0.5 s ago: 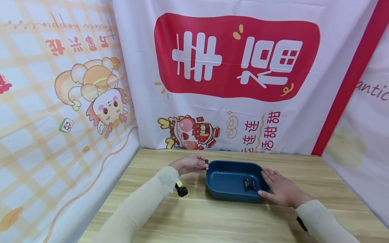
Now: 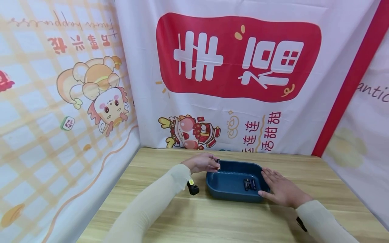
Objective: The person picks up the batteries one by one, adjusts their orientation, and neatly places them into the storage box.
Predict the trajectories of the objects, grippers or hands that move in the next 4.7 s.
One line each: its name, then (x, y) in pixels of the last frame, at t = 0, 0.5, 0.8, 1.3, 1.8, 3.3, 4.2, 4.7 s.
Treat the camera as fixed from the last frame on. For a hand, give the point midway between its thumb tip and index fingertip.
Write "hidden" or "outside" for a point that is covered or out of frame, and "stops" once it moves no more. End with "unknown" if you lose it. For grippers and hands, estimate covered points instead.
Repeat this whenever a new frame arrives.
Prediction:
black and copper battery: (218, 164) (224, 166) (226, 166) (227, 167) (229, 172) hidden (242, 182) (242, 182)
left hand: (216, 163) (221, 165) (223, 166) (225, 167) (227, 172) (237, 181) (238, 179) (228, 170)

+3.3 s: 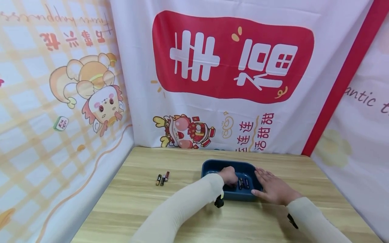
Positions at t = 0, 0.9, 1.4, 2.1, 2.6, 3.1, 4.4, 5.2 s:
left hand: (232, 180) (233, 179) (223, 169) (198, 164) (189, 169) (178, 170) (154, 175) (157, 178)

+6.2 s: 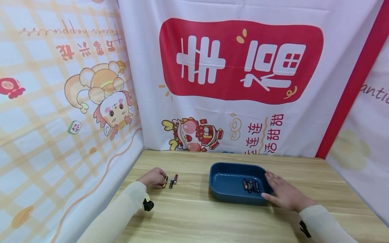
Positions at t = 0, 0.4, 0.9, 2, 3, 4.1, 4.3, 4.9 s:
black and gold battery: (165, 182) (164, 180) (165, 177) (174, 166) (194, 165) (219, 171) (223, 172) (231, 176)
left hand: (163, 180) (162, 178) (162, 174) (171, 163) (192, 163) (218, 167) (221, 169) (229, 173)

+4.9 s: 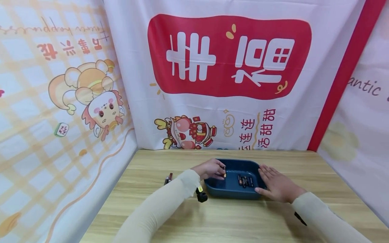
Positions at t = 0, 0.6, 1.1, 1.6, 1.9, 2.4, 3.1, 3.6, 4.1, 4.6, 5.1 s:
black and gold battery: (225, 172) (229, 174) (234, 178) (235, 181) stops
left hand: (222, 170) (227, 172) (232, 177) (232, 179) (233, 179) (234, 180) (231, 177) (218, 168) (208, 169) (195, 171) (182, 173)

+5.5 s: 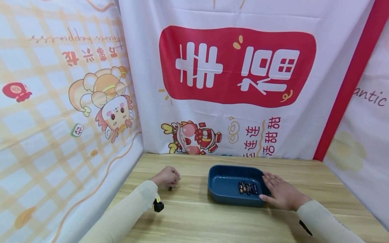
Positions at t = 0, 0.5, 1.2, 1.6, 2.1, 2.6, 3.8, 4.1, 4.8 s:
black and silver battery: (170, 188) (170, 188) (170, 188) (170, 188) (169, 186) (166, 184) (180, 172) (184, 171) (193, 167)
left hand: (177, 177) (170, 178) (165, 182) (167, 183) (168, 184) (165, 181) (178, 170) (182, 169) (192, 164)

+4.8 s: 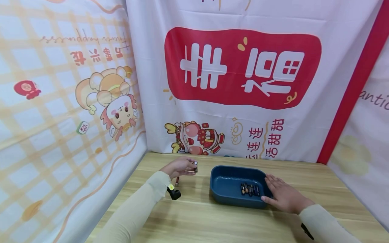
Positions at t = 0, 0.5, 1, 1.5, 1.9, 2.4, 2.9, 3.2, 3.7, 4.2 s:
black and silver battery: (196, 167) (207, 168) (217, 171) (225, 177) (230, 181) (233, 183) (237, 187) stops
left hand: (194, 164) (205, 165) (215, 169) (223, 174) (228, 178) (231, 182) (234, 183) stops

